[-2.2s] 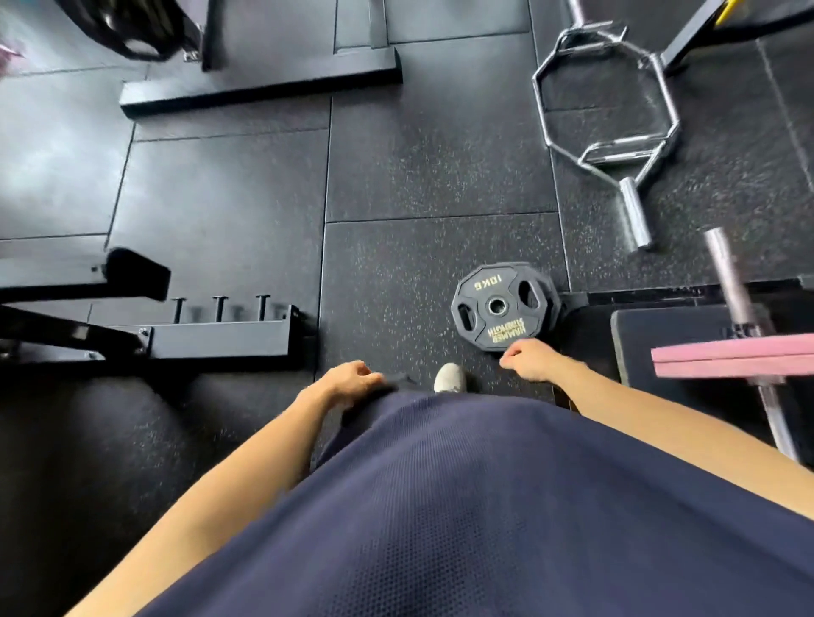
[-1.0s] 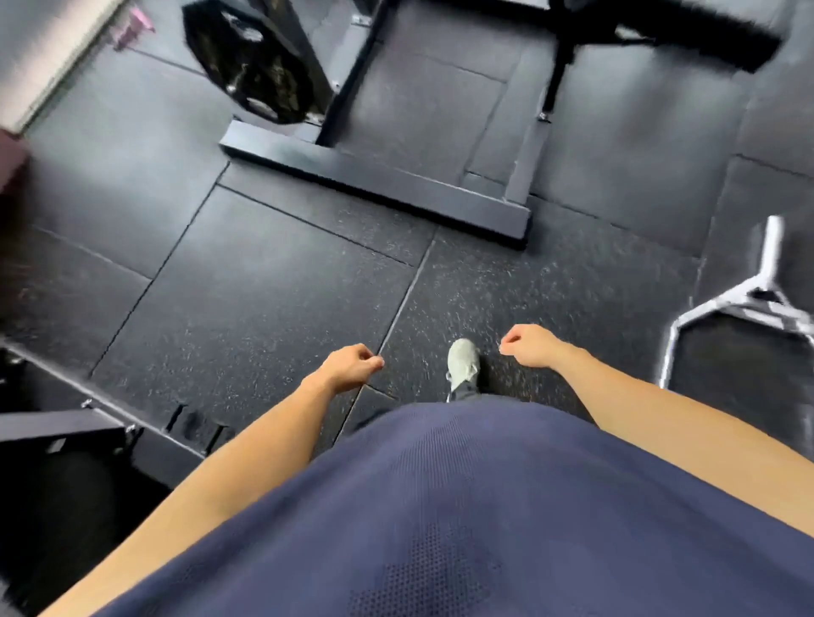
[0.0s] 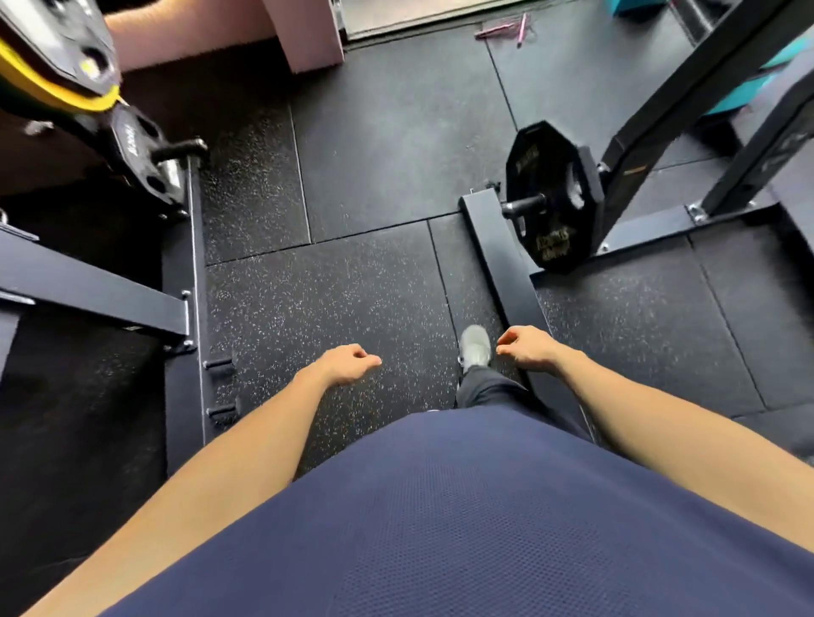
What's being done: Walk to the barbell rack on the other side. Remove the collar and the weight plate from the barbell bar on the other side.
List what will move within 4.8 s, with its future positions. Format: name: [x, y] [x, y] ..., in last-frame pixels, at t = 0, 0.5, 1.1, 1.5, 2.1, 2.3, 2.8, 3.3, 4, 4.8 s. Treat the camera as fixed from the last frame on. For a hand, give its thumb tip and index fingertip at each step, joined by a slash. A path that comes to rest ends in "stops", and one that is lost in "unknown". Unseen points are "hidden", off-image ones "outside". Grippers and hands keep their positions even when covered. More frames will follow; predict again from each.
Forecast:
left hand: [381, 358]/[369, 364] [358, 270]/[353, 288] [310, 286]/[315, 307] [212, 257]/[215, 280] outside outside unknown
right hand: [500, 350]/[501, 349] [437, 207]/[445, 208] [327, 199]/[325, 201] [232, 170]/[224, 175] outside outside unknown

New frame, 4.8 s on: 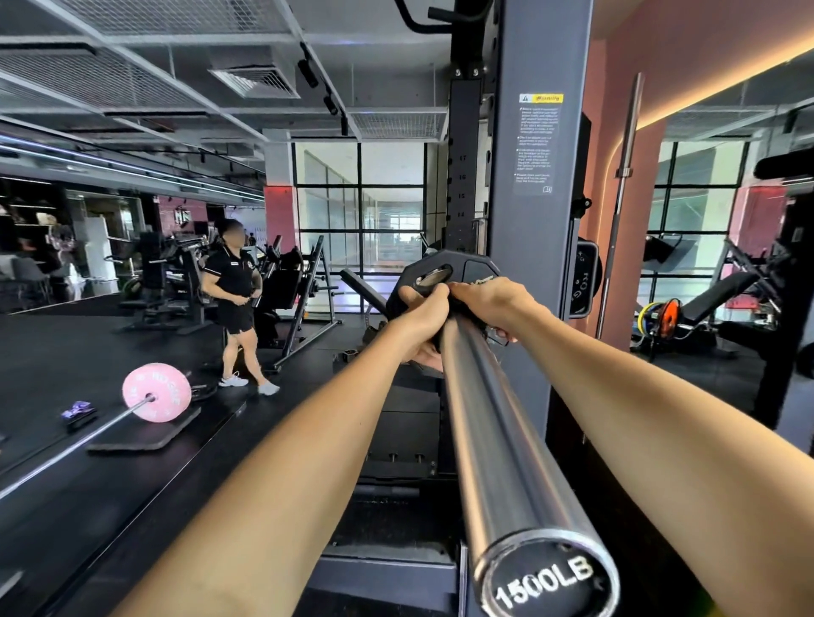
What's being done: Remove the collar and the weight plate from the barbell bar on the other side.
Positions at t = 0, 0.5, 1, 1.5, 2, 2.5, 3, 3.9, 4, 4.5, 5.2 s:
black barbell collar: [454, 312] [453, 315] [461, 313] [462, 323] [480, 386] [548, 568] outside [133, 556] [118, 532] [207, 469] [271, 508]
left hand: [445, 285]/[458, 326] [461, 287]/[459, 317] [454, 298]/[446, 314] [456, 307]/[461, 331] [485, 358]/[488, 389] [559, 521]/[589, 558] unknown
right hand: [444, 283]/[468, 306] [463, 284]/[473, 293] [483, 286]/[486, 302] [502, 308]/[501, 331] [549, 379]/[535, 399] [655, 479]/[675, 551] outside [176, 512]/[215, 506] [159, 494]/[195, 492] [229, 461]/[239, 463] [284, 500]/[286, 505]

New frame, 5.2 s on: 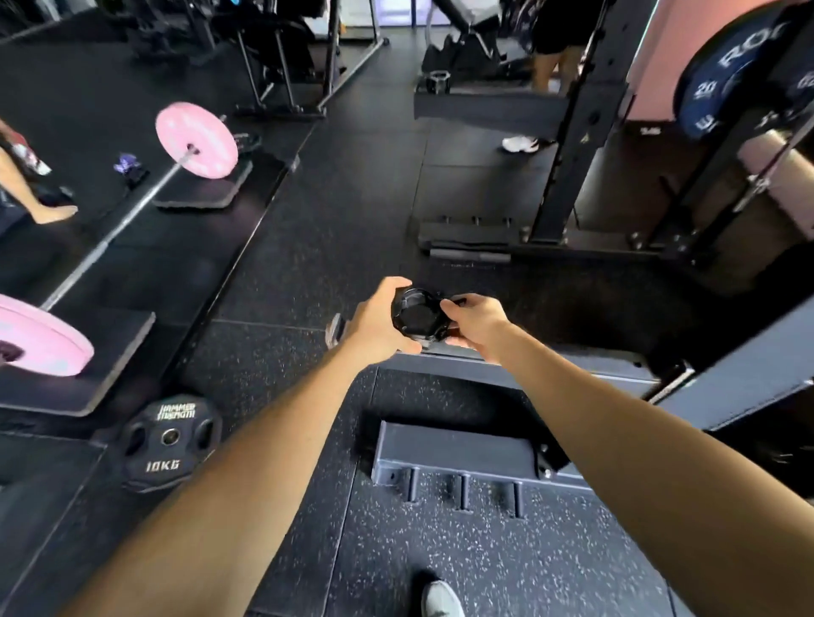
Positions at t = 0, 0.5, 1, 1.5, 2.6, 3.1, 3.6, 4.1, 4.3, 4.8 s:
black barbell collar: [418, 313] [419, 331] [419, 329] [419, 329] [419, 329] [419, 329] [419, 329] hidden hidden hidden
left hand: [423, 354]/[411, 288] [413, 361]/[407, 310] [412, 350]/[394, 294] [382, 437]/[354, 361] unknown
right hand: [438, 305]/[440, 310] [437, 323]/[438, 329] [440, 297]/[460, 285] [419, 374]/[439, 317] unknown

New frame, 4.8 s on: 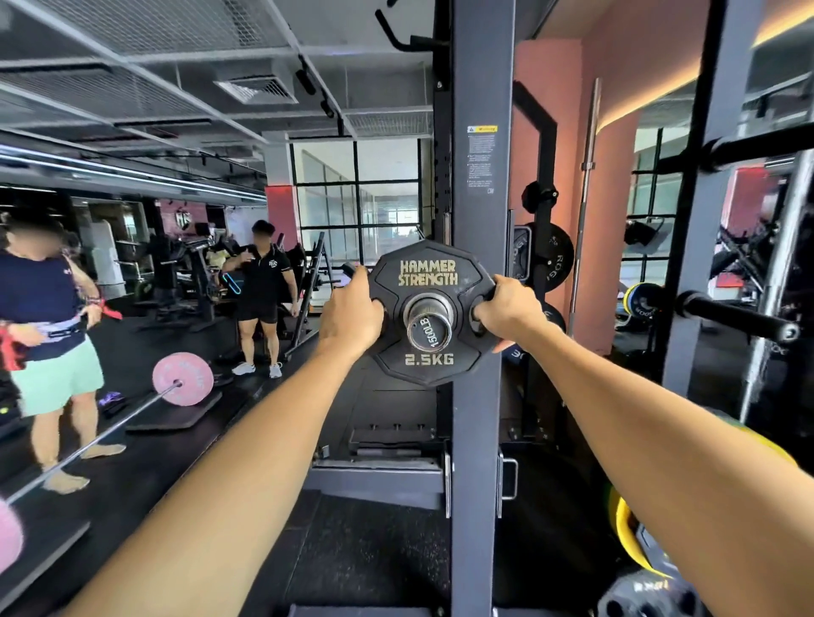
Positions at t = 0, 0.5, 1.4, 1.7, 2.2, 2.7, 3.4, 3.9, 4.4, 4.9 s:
black 2.5 kg Hammer Strength plate: [429, 313] [432, 333] [667, 278] [717, 277] [802, 255] outside outside [786, 140] [719, 157] [733, 155]
left hand: [367, 297]/[360, 263] [355, 309]/[358, 274] [574, 253]/[573, 222] [635, 258]/[637, 245] [723, 237]/[717, 212] outside outside [744, 128]/[744, 122] [688, 146]/[684, 138] [699, 158]/[687, 160]
right hand: [484, 305]/[476, 297] [498, 322]/[491, 312] [756, 266]/[742, 266] [800, 271]/[778, 272] outside outside outside outside/[811, 144] [756, 155]/[744, 158] [759, 157]/[756, 169]

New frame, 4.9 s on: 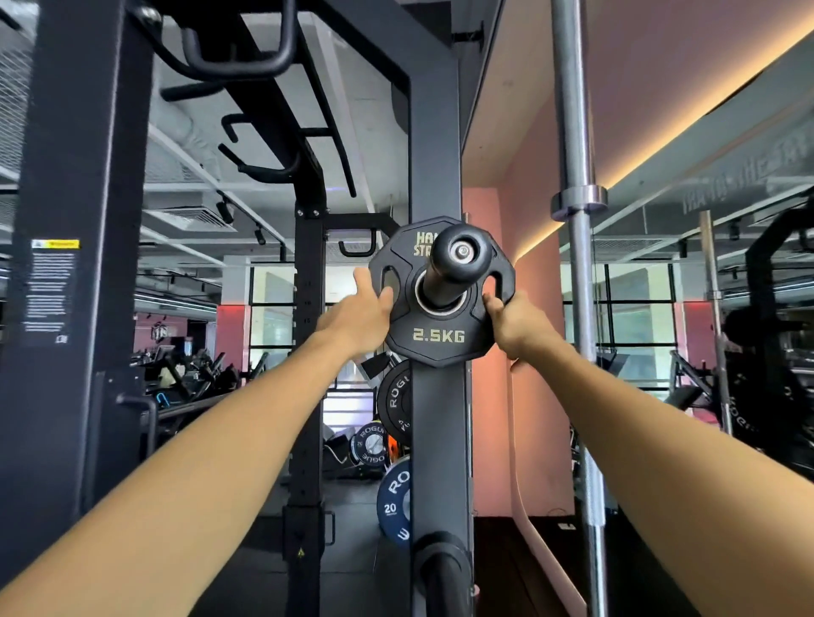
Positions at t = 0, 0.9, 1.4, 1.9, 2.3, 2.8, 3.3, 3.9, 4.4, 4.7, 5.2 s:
black 2.5 kg Hammer Strength plate: [441, 291] [423, 288] stops
left hand: [381, 295]/[370, 297] outside unknown
right hand: [486, 296]/[500, 314] [147, 553]/[223, 446] unknown

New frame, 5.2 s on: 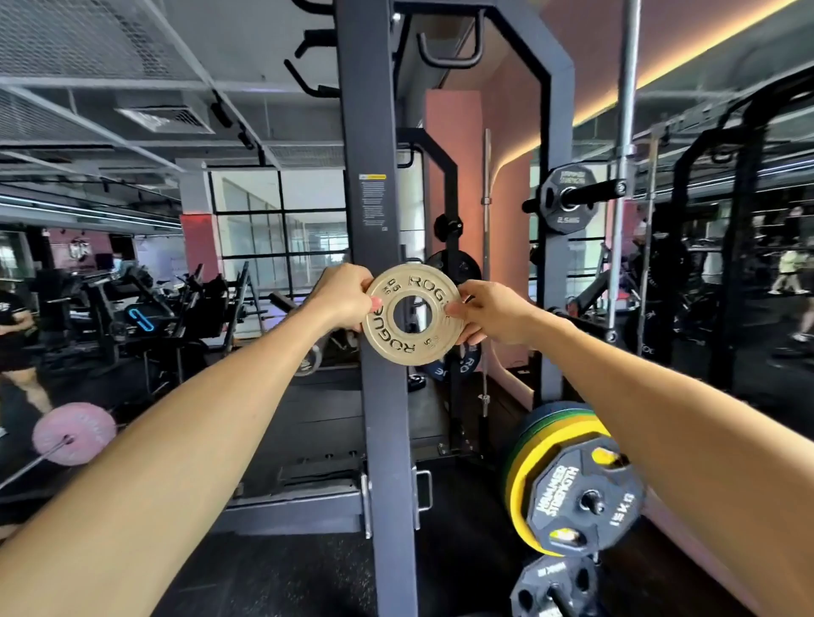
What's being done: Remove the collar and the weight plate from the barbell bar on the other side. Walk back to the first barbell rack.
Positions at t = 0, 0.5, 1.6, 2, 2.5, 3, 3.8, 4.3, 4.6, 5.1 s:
small cream Rogue plate: [412, 314] [558, 291] [632, 257] [648, 197] [617, 190] [586, 197] [578, 200] [584, 205] [584, 205] hidden
left hand: [384, 302]/[382, 301] [524, 281]/[525, 279] [603, 246]/[602, 246] [615, 183]/[612, 183] [588, 178]/[590, 178] [556, 189]/[558, 193] [552, 196]/[545, 203] [558, 277]/[538, 271] [563, 373]/[535, 370] outside
right hand: [454, 305]/[457, 308] [587, 287]/[583, 288] [646, 251]/[640, 252] [662, 191]/[657, 196] [628, 186]/[629, 191] [594, 193]/[595, 198] [582, 197]/[595, 204] [576, 271]/[572, 267] [576, 360]/[559, 352] outside

